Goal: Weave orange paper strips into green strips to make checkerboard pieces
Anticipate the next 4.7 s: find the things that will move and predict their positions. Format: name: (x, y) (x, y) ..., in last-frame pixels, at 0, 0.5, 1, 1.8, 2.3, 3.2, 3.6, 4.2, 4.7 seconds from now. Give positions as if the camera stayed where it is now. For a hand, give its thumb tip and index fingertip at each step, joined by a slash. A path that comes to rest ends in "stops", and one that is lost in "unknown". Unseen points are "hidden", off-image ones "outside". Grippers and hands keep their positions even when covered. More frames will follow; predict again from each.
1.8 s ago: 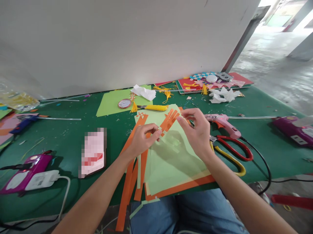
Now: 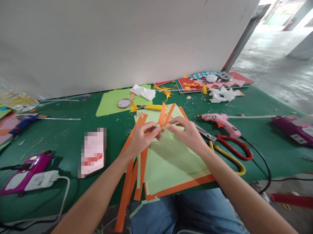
orange and green woven paper strips: (163, 125) (162, 128) (151, 119) (147, 114) (155, 121) (151, 121) (150, 121) (149, 123) (147, 121)
left hand: (161, 128)/(160, 134) (162, 130)/(153, 138) (153, 121)/(147, 130) (151, 118)/(150, 121) (161, 128)/(161, 128) (157, 128)/(156, 133) (159, 127)/(156, 133) (162, 129)/(161, 139) (159, 125)/(158, 136)
right hand: (168, 123)/(170, 127) (162, 132)/(167, 140) (169, 122)/(172, 130) (173, 118)/(170, 115) (164, 129)/(164, 133) (173, 120)/(175, 127) (176, 118)/(179, 127) (175, 118)/(178, 128) (176, 116)/(173, 128)

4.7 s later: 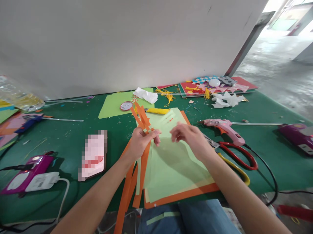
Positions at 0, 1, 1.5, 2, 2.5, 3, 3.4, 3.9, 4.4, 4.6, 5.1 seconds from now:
orange and green woven paper strips: (149, 126) (152, 128) (151, 128) (151, 128) (151, 128) (148, 125) (153, 128) (156, 130) (157, 131) (155, 130) (147, 122)
left hand: (161, 130)/(159, 141) (162, 133)/(160, 145) (163, 134)/(160, 144) (161, 133)/(158, 142) (162, 134)/(158, 144) (160, 130)/(158, 140) (166, 135)/(166, 141) (168, 137)/(167, 138) (168, 139)/(166, 143) (167, 138)/(164, 142) (156, 123)/(158, 129)
right hand: (179, 122)/(175, 134) (177, 122)/(177, 130) (173, 127)/(174, 134) (169, 130)/(171, 131) (178, 123)/(179, 127) (195, 114)/(196, 119) (166, 134)/(167, 138) (169, 132)/(175, 142) (173, 128)/(175, 133) (186, 118)/(185, 121) (202, 126)/(198, 125)

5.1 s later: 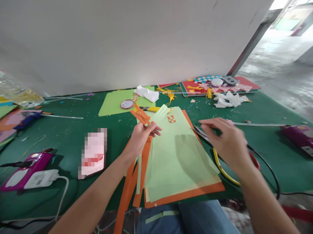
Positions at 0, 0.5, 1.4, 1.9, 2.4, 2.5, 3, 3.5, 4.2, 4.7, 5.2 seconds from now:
orange and green woven paper strips: (148, 120) (151, 122) (157, 122) (156, 121) (151, 120) (151, 120) (150, 122) (149, 120) (151, 124) (156, 129) (155, 125)
scissors with red and yellow handles: (222, 155) (222, 155) (212, 144) (212, 144) (186, 143) (185, 143) (182, 147) (184, 146) (193, 147) (187, 153) (181, 154)
left hand: (157, 122)/(159, 128) (160, 124)/(160, 130) (166, 129)/(162, 136) (162, 127)/(160, 133) (156, 124)/(155, 131) (156, 124)/(155, 131) (157, 128)/(156, 131) (156, 126)/(157, 130) (156, 128)/(154, 134) (161, 135)/(160, 136) (161, 132)/(160, 135)
right hand: (204, 126)/(200, 125) (235, 134)/(240, 137) (223, 154)/(219, 152) (216, 148)/(214, 132) (195, 148)/(187, 133) (194, 148)/(187, 133) (194, 152)/(186, 137) (197, 150)/(189, 135) (201, 151)/(194, 135) (199, 158)/(189, 142) (196, 158)/(189, 148)

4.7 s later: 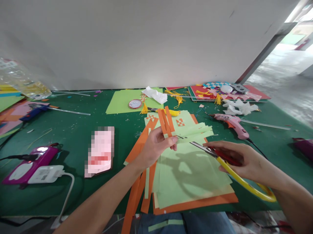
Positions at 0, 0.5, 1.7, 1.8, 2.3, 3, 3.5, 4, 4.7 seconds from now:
orange and green woven paper strips: (172, 131) (172, 127) (176, 129) (176, 129) (177, 131) (178, 132) (179, 132) (178, 131) (182, 129)
scissors with red and yellow handles: (223, 159) (222, 160) (217, 158) (216, 157) (215, 158) (213, 158) (212, 158) (218, 145) (231, 136)
left hand: (178, 137)/(176, 139) (179, 134)/(176, 137) (182, 133)/(184, 142) (182, 133)/(183, 143) (184, 135)/(184, 144) (185, 136)/(183, 146) (185, 136)/(183, 146) (185, 137)/(182, 142) (180, 131)/(180, 142)
right hand: (214, 164)/(202, 147) (214, 164)/(203, 153) (210, 161)/(201, 155) (209, 162)/(199, 154) (209, 163)/(196, 149) (207, 163)/(195, 151) (204, 163)/(195, 152) (222, 155)/(203, 140) (212, 139)/(214, 127)

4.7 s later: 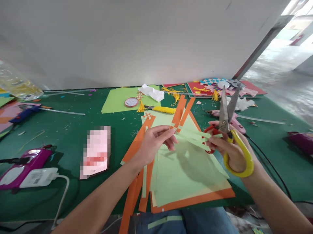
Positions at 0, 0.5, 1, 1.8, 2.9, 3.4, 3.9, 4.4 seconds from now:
orange and green woven paper strips: (178, 127) (152, 115) (171, 122) (167, 118) (173, 125) (176, 129) stops
scissors with red and yellow handles: (227, 132) (227, 131) (221, 142) (212, 157) (214, 156) (217, 158) (219, 157) hidden
light green paper strip offcut: (209, 136) (201, 139) hidden hidden hidden hidden hidden hidden
left hand: (176, 129)/(176, 140) (144, 111)/(151, 110) (170, 126)/(165, 123) (166, 125)/(162, 125) (174, 130)/(169, 131) (178, 135)/(173, 132) (179, 135)/(173, 132) (179, 135)/(177, 131)

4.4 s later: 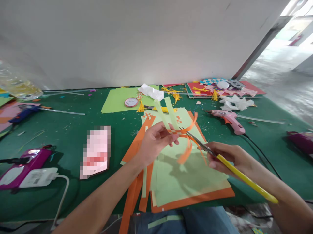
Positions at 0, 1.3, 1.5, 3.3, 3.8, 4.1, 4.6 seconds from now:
orange and green woven paper strips: (176, 130) (180, 132) (181, 133) (171, 127) (176, 132) (179, 132) (184, 136)
scissors with red and yellow handles: hidden (211, 155) (210, 155) (229, 137) (222, 130) (208, 128) (212, 128)
left hand: (179, 134)/(177, 131) (181, 133)/(177, 139) (181, 133)/(177, 140) (176, 130)/(172, 135) (182, 136)/(173, 132) (184, 138)/(176, 134) (168, 123)/(180, 135)

